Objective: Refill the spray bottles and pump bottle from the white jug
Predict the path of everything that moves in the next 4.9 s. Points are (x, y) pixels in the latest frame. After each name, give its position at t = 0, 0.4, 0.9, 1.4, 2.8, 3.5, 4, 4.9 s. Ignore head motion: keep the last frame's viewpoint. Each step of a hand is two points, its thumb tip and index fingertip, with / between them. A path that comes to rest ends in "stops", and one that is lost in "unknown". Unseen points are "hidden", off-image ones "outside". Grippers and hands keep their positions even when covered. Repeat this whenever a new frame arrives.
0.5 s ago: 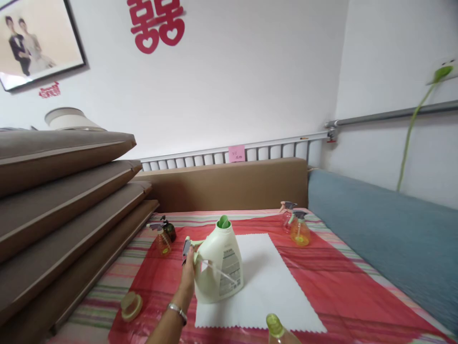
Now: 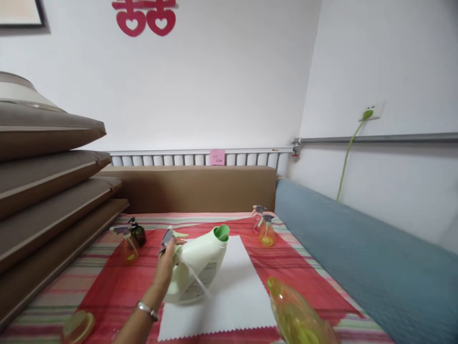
white detergent jug: (196, 266) (205, 267) (216, 268) (217, 269) (193, 273) (190, 268) (193, 263) (193, 263)
smooth yellow spray bottle: (297, 316) (282, 256) (279, 250) (269, 239) (249, 233) (257, 320) (220, 328) (200, 325)
grey spray head with pale trigger: (169, 239) (185, 236) (203, 233) (205, 234) (175, 242) (158, 254) (132, 263) (135, 270)
right hand: (298, 298)/(279, 284) (294, 247)/(284, 243) (283, 236)/(281, 233) (266, 237)/(269, 221) (250, 227)/(248, 214) (270, 310)/(257, 303) (236, 311)/(233, 302) (216, 309)/(216, 295)

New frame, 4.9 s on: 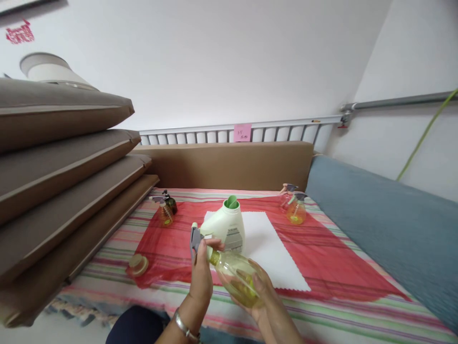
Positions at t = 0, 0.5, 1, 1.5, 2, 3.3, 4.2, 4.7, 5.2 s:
smooth yellow spray bottle: (237, 277) (235, 276) (233, 279) (232, 282) (223, 295) (224, 299) (185, 263) (157, 229) (162, 228)
grey spray head with pale trigger: (178, 230) (183, 234) (195, 239) (196, 239) (190, 236) (196, 235) (162, 224) (149, 212) (153, 214)
right hand: (253, 268)/(249, 257) (255, 268)/(250, 258) (251, 269)/(245, 259) (245, 291)/(244, 263) (239, 294)/(236, 266) (241, 286)/(209, 287) (238, 291)/(209, 302) unknown

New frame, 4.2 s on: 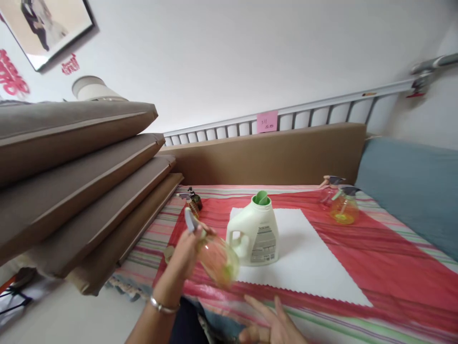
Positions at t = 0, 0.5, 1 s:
smooth yellow spray bottle: (217, 259) (186, 224) (190, 223)
grey spray head with pale trigger: (191, 220) (177, 208) (181, 210)
left hand: (201, 226)/(207, 230) (186, 207)/(185, 207) (193, 216)/(190, 215)

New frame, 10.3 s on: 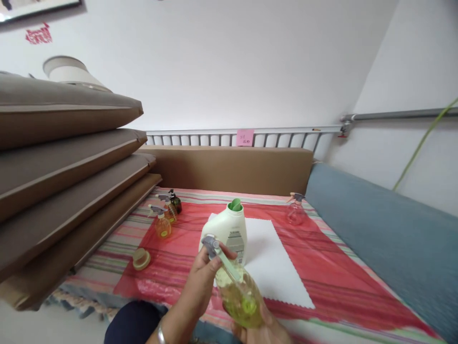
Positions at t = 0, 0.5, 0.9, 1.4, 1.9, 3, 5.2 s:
white detergent jug: (228, 231) (228, 231) (228, 231) (228, 231) (228, 231) (228, 231) (246, 236)
ribbed yellow spray bottle: (240, 295) (245, 293) (249, 296) (245, 300) (244, 300) (240, 301) (321, 226)
grey spray head with green trigger: (214, 247) (215, 246) (218, 250) (214, 259) (206, 258) (185, 244) (222, 218)
left hand: (222, 255)/(226, 253) (224, 252)/(227, 248) (227, 256)/(228, 251) (225, 254)/(228, 259) (218, 250)/(223, 260) (198, 234)/(204, 238) (233, 216)/(235, 217)
right hand: (260, 296)/(238, 289) (269, 293)/(248, 275) (268, 293)/(244, 282) (263, 296)/(240, 289) (258, 305)/(244, 283) (251, 294)/(235, 305) (342, 227)/(328, 222)

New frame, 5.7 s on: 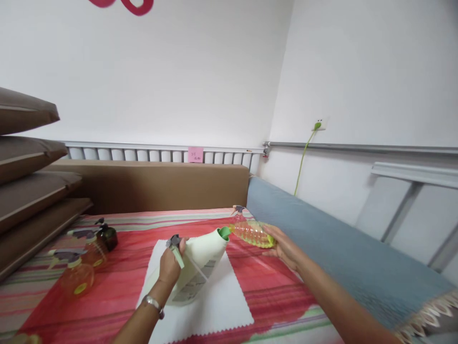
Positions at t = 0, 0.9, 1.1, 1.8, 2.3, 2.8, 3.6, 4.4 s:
white detergent jug: (195, 266) (195, 267) (195, 267) (186, 270) (160, 276) (159, 270) stops
ribbed yellow spray bottle: (253, 234) (241, 220) (235, 219) (221, 218) (215, 290) (195, 315) (168, 319) outside
grey spray head with green trigger: (175, 245) (178, 246) (178, 247) (160, 255) (119, 277) (90, 291) (104, 309) (88, 310)
left hand: (185, 243)/(188, 246) (187, 242)/(191, 243) (187, 242)/(191, 243) (169, 248)/(176, 248) (130, 264)/(150, 259) (103, 275)/(128, 263) (121, 288)/(149, 276) (112, 293)/(129, 306)
right hand: (264, 228)/(259, 225) (239, 218)/(243, 203) (233, 222)/(234, 202) (221, 222)/(219, 201) (226, 291)/(222, 285) (211, 305)/(211, 295) (185, 312)/(193, 294) outside/(174, 315)

